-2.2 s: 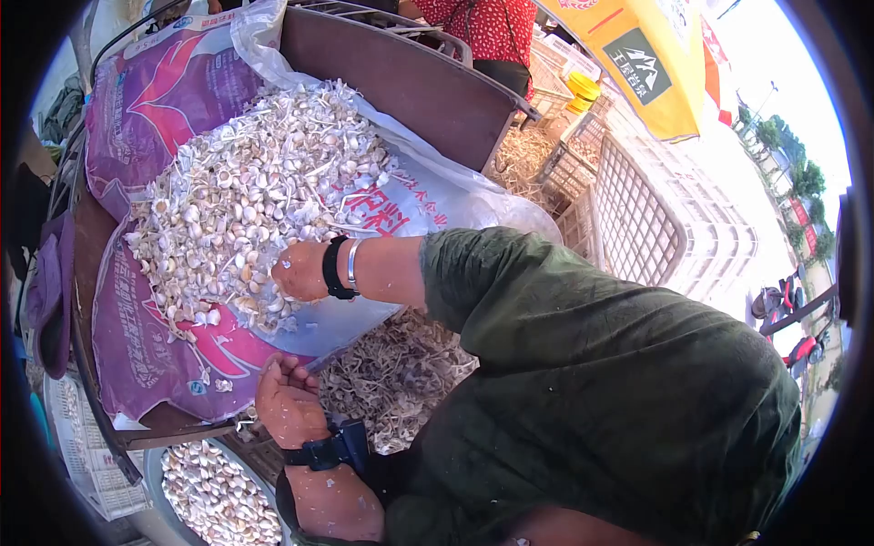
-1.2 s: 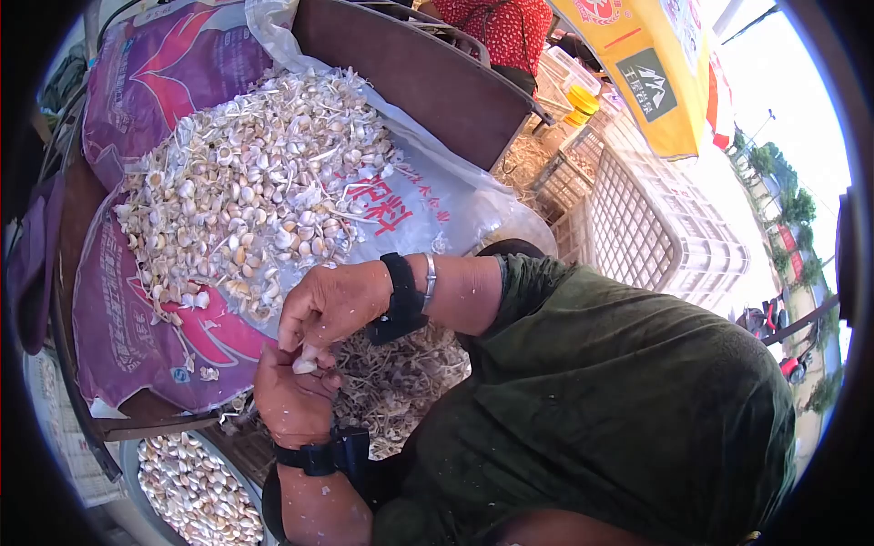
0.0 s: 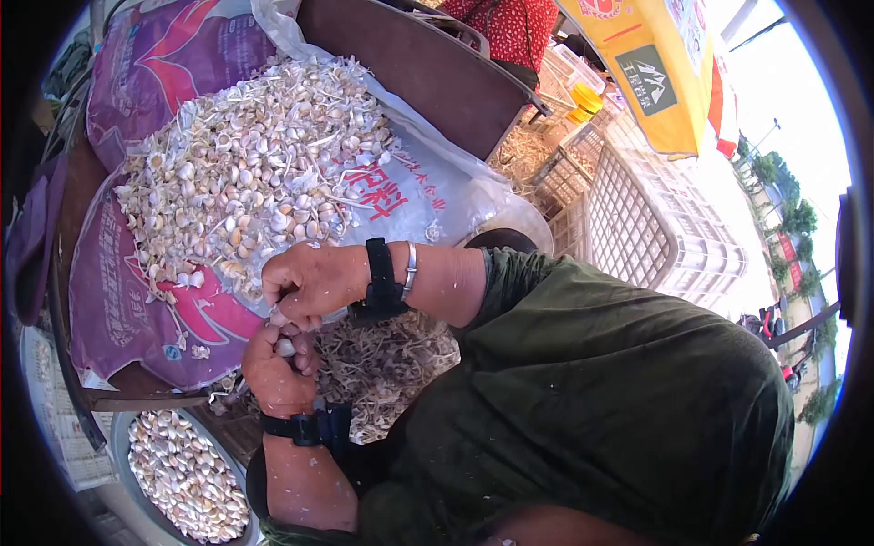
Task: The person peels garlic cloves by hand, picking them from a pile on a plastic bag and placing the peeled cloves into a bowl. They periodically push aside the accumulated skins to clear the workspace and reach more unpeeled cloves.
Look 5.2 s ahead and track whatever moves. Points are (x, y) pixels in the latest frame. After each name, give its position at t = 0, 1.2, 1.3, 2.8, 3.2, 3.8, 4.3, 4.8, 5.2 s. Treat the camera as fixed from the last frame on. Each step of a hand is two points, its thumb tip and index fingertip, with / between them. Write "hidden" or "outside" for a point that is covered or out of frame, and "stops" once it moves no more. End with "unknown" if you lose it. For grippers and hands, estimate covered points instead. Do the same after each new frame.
pale purple garlic clove: (285, 348) (266, 367) (267, 365) hidden (259, 374) (267, 355) (270, 372) (267, 389) (280, 386)
garlic clove with loose skin: hidden hidden hidden hidden hidden (264, 323) (270, 337) (268, 341) (268, 345)
left hand: (276, 319)/(290, 329) (255, 338)/(261, 328) (254, 337)/(261, 328) (228, 351)/(268, 337) (241, 347)/(259, 342) (240, 322)/(254, 324) (246, 339)/(267, 342) (232, 355)/(257, 351) (247, 344)/(277, 346)
right hand: (286, 325)/(282, 314) (234, 234)/(232, 234) (235, 244)/(232, 247) (281, 405)/(269, 397) (227, 270)/(218, 272) (262, 315)/(259, 316) (280, 332)/(268, 331) (278, 358)/(262, 349) (274, 357)/(270, 346)

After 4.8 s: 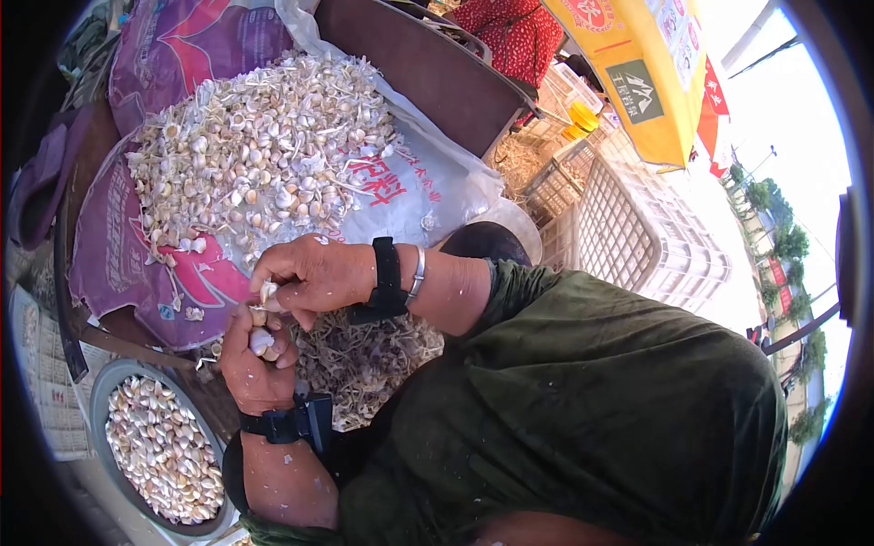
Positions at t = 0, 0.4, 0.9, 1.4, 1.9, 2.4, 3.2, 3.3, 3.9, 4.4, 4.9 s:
pale purple garlic clove: (261, 341) (274, 341) (261, 350) (264, 352) (255, 335) (275, 351) (147, 456) hidden hidden hidden hidden
garlic clove with loose skin: (269, 292) (267, 298) (252, 316) (256, 347) (268, 401) (272, 304) hidden hidden hidden hidden hidden
left hand: (231, 303)/(256, 303) (247, 297)/(276, 301) (236, 314)/(262, 309) (250, 319)/(263, 313) (233, 307)/(263, 301) (255, 311)/(270, 304) (126, 450)/(132, 414) (132, 468)/(141, 436) (148, 347)/(168, 326) (281, 307)/(293, 313) (236, 314)/(241, 306)
right hand: (277, 306)/(263, 298) (273, 309)/(269, 300) (260, 332)/(239, 321) outside (305, 417)/(253, 421) (280, 313)/(291, 299) (278, 352)/(272, 349) (284, 312)/(275, 311) (253, 233)/(252, 232) (302, 316)/(300, 307) (262, 257)/(259, 262)

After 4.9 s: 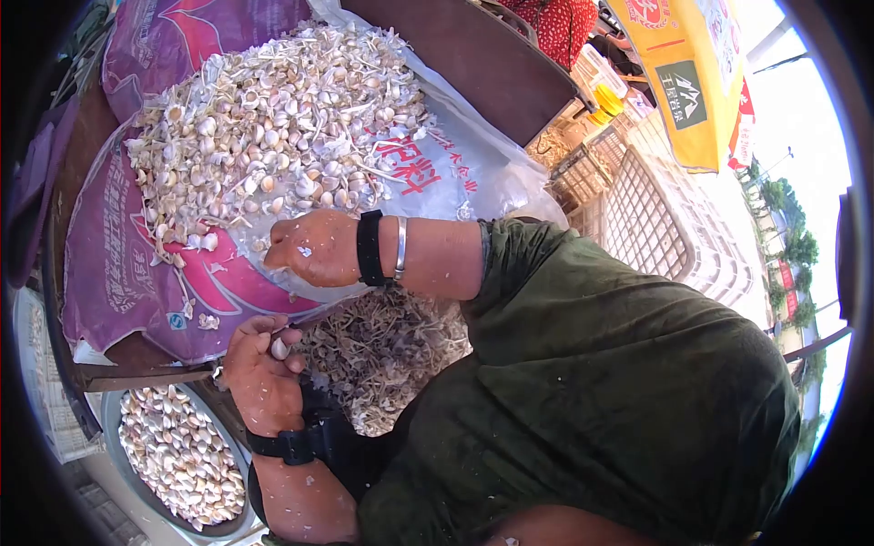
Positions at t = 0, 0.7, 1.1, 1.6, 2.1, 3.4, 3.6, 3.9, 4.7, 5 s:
handful of garlic cloves: (280, 349) (291, 366) (299, 377) (293, 343) (294, 341) (293, 333) (287, 331) stops
left hand: (260, 334)/(264, 322) (328, 327)/(337, 329) (277, 333)/(298, 334) (267, 309)/(290, 308) (271, 304)/(294, 312) (265, 298)/(290, 296) (260, 303)/(282, 301) (259, 303)/(277, 304) (257, 302)/(280, 308) (249, 303)/(280, 296)
right hand: (285, 264)/(281, 267) (317, 317)/(308, 317) (341, 272)/(342, 271) (311, 220)/(306, 220) (301, 252)/(295, 238) (280, 253)/(273, 252) (275, 225)/(272, 230) (284, 226)/(282, 222) (272, 187)/(264, 186) (264, 259)/(259, 241)

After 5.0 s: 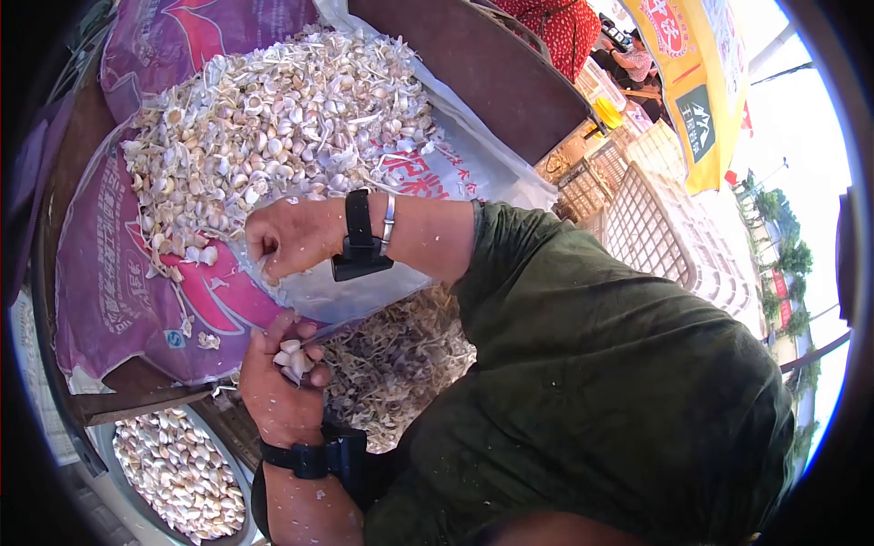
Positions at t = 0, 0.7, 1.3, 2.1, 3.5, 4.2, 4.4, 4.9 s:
small white garlic clove: hidden hidden hidden hidden hidden (502, 479) (332, 343) (326, 333)
left hand: (254, 327)/(288, 321) (264, 331)/(288, 336) (253, 342)/(289, 330) (168, 545)/(160, 517) (325, 304)/(339, 301) (330, 318)/(350, 313) (308, 311)/(352, 312) (311, 308)/(332, 318)
right hand: (269, 279)/(263, 259) (271, 223)/(272, 221) (298, 280)/(283, 279) (343, 219)/(339, 214) (647, 518)/(622, 544) (521, 485)/(484, 485) (350, 237)/(343, 233) (330, 209)/(328, 205)

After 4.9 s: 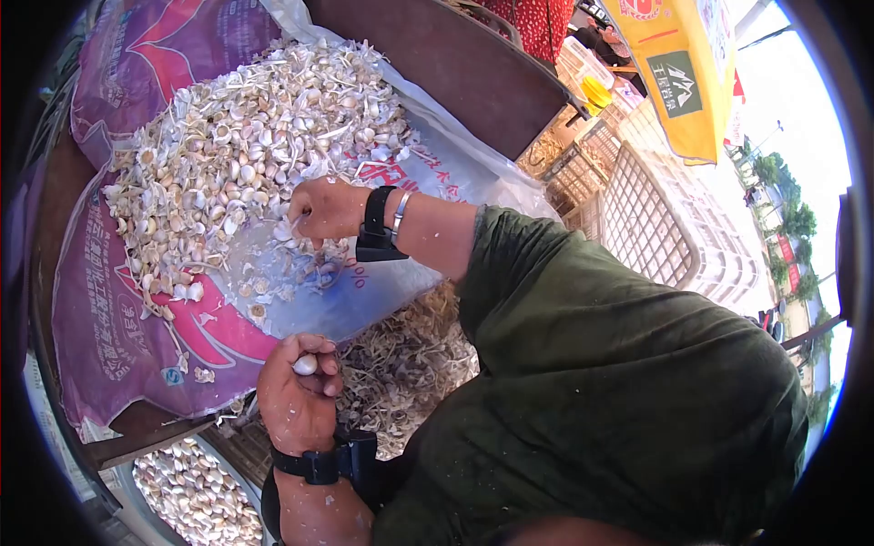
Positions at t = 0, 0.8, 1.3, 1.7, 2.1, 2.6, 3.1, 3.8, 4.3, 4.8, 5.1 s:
small white garlic clove: (305, 364) (305, 376) (302, 374) (304, 371) (294, 361) (326, 384) hidden hidden hidden hidden hidden
plump garlic clove: hidden hidden hidden hidden (291, 303) (315, 356) (381, 482) hidden hidden (338, 365) (328, 366)
left hand: (287, 341)/(309, 349) (284, 356)/(308, 358) (275, 357)/(299, 352) (289, 359)/(294, 348) (276, 341)/(285, 329) (308, 359)/(314, 357) (317, 419)/(326, 400) (216, 465)/(223, 421) (331, 341)/(351, 328) (315, 340)/(343, 347) (310, 339)/(329, 342)
right hand: (302, 234)/(301, 230) outside (291, 236)/(287, 231) (285, 244)/(287, 236) (296, 300)/(285, 304) (327, 357)/(330, 362) (404, 487)/(370, 481) outside (690, 514)/(662, 529) (352, 215)/(345, 211) (354, 222)/(344, 215)

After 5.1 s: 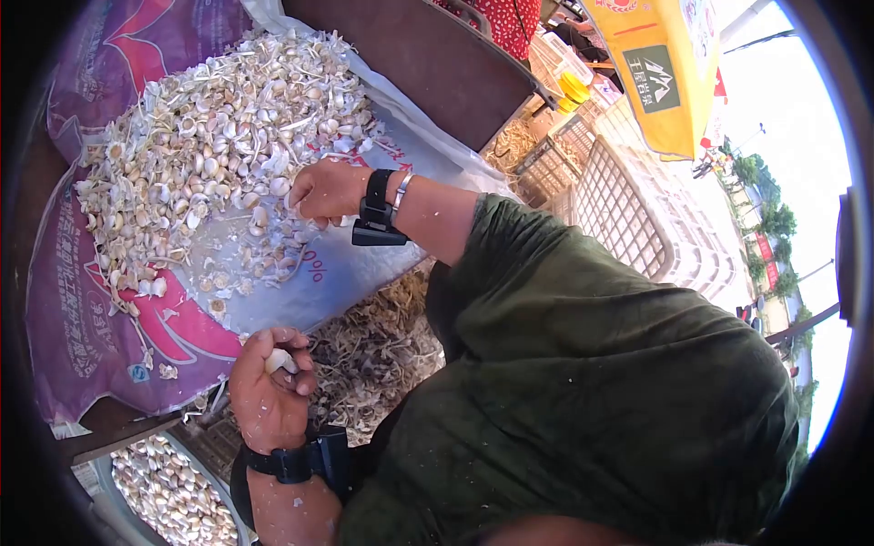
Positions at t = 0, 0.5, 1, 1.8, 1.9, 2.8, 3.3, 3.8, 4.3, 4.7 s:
plump garlic clove: (280, 362) (290, 382) (282, 383) (269, 384) (270, 379) (286, 397) (288, 408) (282, 410) (279, 413) (276, 415)
garlic clove with dry skin: hidden (295, 346) (280, 386) hidden hidden (289, 372) (287, 379) (282, 382) (277, 382) (272, 382)
large cream garlic clove: hidden hidden hidden hidden hidden hidden (270, 324) (285, 374) (305, 429) (289, 397)
left hand: (262, 334)/(280, 337) (269, 341)/(282, 335) (243, 372)/(259, 370) (254, 367)/(264, 354) (257, 363)/(264, 352) (269, 353)/(290, 350) (267, 359)/(287, 357) (258, 361)/(282, 362) (245, 356)/(298, 357) (254, 369)/(285, 368)
right hand: (313, 215)/(304, 208) (298, 340)/(278, 338) (291, 392)/(285, 382) outside outside (283, 206)/(289, 196) (297, 331)/(255, 313) outside (331, 442)/(296, 426) (262, 218)/(259, 208)

